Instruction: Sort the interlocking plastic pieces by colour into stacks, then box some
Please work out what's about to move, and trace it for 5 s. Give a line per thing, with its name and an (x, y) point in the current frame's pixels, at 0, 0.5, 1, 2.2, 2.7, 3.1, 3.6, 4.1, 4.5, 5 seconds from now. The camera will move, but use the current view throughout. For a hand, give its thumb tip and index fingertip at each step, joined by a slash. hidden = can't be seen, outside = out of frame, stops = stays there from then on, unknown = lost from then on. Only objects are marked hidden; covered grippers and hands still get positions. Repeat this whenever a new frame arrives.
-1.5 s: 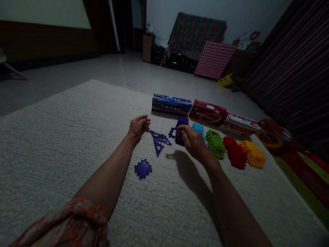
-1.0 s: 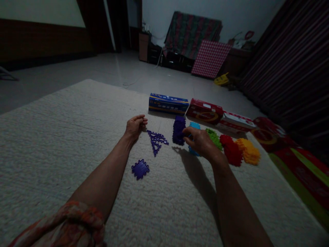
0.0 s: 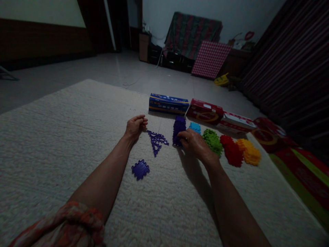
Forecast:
purple solid square plastic piece: (140, 169) (140, 169) (139, 170) (179, 142) hidden hidden hidden hidden hidden hidden
purple triangular plastic piece: (163, 140) (163, 140) (163, 140) (163, 140) (163, 139) (168, 145) (176, 153) (184, 162) (183, 158) (181, 160)
purple triangular plastic piece: (153, 136) (153, 136) (153, 136) (153, 136) (154, 137) (157, 137) (165, 154) (176, 155) (177, 155) (169, 146)
left hand: (145, 120)/(144, 116) (144, 121)/(144, 116) (144, 120)/(144, 116) (144, 120)/(144, 116) (151, 126)/(154, 123) (152, 134)/(158, 133) (161, 155)/(169, 150) (172, 158)/(179, 151) (172, 156)/(179, 151) (165, 147)/(171, 144)
right hand: (182, 139)/(176, 137) (179, 141)/(175, 139) (145, 175)/(137, 174) (182, 141)/(177, 139) (166, 144)/(163, 140) (150, 152)/(155, 142) (167, 165)/(164, 163) (185, 166)/(182, 157) (183, 162)/(182, 156) (187, 162)/(186, 160)

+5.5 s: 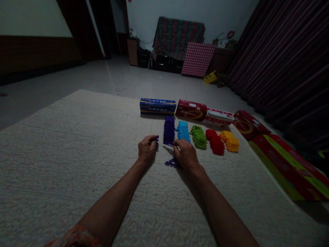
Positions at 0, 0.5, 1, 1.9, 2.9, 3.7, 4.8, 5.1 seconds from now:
purple triangular plastic piece: (156, 141) (157, 141) (160, 142) (162, 143) (167, 145) hidden hidden hidden
purple triangular plastic piece: (172, 163) (172, 163) (172, 163) (172, 163) (172, 163) (171, 163) (168, 145) hidden
left hand: (154, 141)/(158, 137) (155, 141)/(158, 137) (159, 143)/(160, 136) (162, 143)/(161, 135) (157, 138)/(155, 134) stops
right hand: (175, 147)/(172, 146) (173, 143)/(172, 143) (170, 143)/(167, 142) (163, 147)/(163, 143) (173, 143)/(167, 141) (178, 162)/(175, 160) (171, 144)/(170, 142) (166, 150)/(164, 152)

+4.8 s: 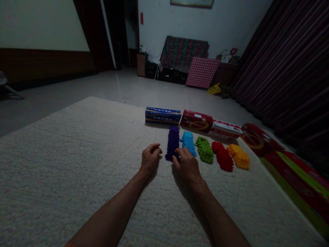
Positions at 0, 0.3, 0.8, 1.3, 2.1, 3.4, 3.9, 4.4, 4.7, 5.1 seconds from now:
long blue cardboard box: (162, 116) (162, 116) (162, 116) (162, 116) (163, 116) (137, 156) (168, 189) (170, 188) (169, 184) (172, 186)
left hand: (161, 149)/(161, 145) (161, 149)/(160, 145) (161, 150)/(159, 145) (152, 128)/(153, 125) (148, 119)/(148, 112) (116, 159)/(109, 145) (140, 174)/(139, 160) (147, 165)/(143, 155) stops
right hand: (175, 156)/(174, 153) (170, 162)/(168, 164) (174, 163)/(171, 166) (174, 164)/(171, 166) (181, 123)/(179, 119) (168, 179)/(164, 168) (202, 223)/(211, 205) (201, 226)/(207, 212) (191, 222)/(197, 203) (196, 216)/(198, 199)

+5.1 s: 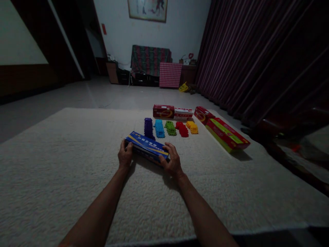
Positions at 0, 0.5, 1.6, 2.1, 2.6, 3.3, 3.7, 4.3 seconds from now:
long blue cardboard box: (148, 148) (146, 148) (148, 149) (147, 150) (147, 149) (147, 149) (151, 150) (158, 152)
right hand: (161, 156)/(162, 148) (159, 155)/(160, 147) (163, 155)/(161, 146) (159, 155)/(157, 147) (160, 151)/(157, 144) (158, 145)/(155, 142) (165, 133)/(166, 136) (180, 133)/(178, 139)

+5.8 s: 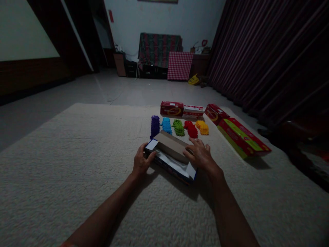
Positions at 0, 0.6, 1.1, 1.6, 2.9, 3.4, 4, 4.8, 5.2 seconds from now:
long blue cardboard box: (172, 159) (187, 151) (192, 152) (192, 151) (193, 150) (193, 150) (194, 150) stops
bunch of light blue plastic pieces: (167, 129) (167, 129) (167, 129) (167, 132) (167, 131) (167, 131) (166, 125) (180, 134) (180, 136)
right hand: (184, 151)/(185, 151) (196, 146)/(191, 146) (200, 145)/(194, 142) (200, 145)/(194, 142) (209, 141)/(201, 142) (210, 142)/(202, 142) (207, 141)/(202, 140) (183, 141)/(179, 128) (183, 142)/(180, 133)

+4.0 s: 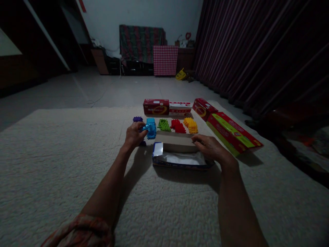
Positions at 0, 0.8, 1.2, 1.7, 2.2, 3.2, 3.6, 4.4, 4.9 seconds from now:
bunch of light blue plastic pieces: (149, 128) (163, 139) (164, 141) (172, 142) (178, 143) (167, 153) (161, 157) (166, 158) (164, 157)
left hand: (146, 131)/(146, 126) (165, 139)/(163, 126) (166, 139)/(164, 127) (164, 137)/(163, 127) (164, 150)/(166, 133) (151, 146)/(155, 141) (152, 147)/(155, 141) (153, 147)/(157, 142) (154, 148)/(157, 142)
right hand: (196, 142)/(190, 141) (167, 147)/(161, 132) (168, 148)/(163, 137) (174, 148)/(171, 138) (179, 149)/(176, 139) (170, 158)/(169, 153) (166, 163)/(164, 155) (177, 157)/(178, 160) (170, 162)/(171, 158)

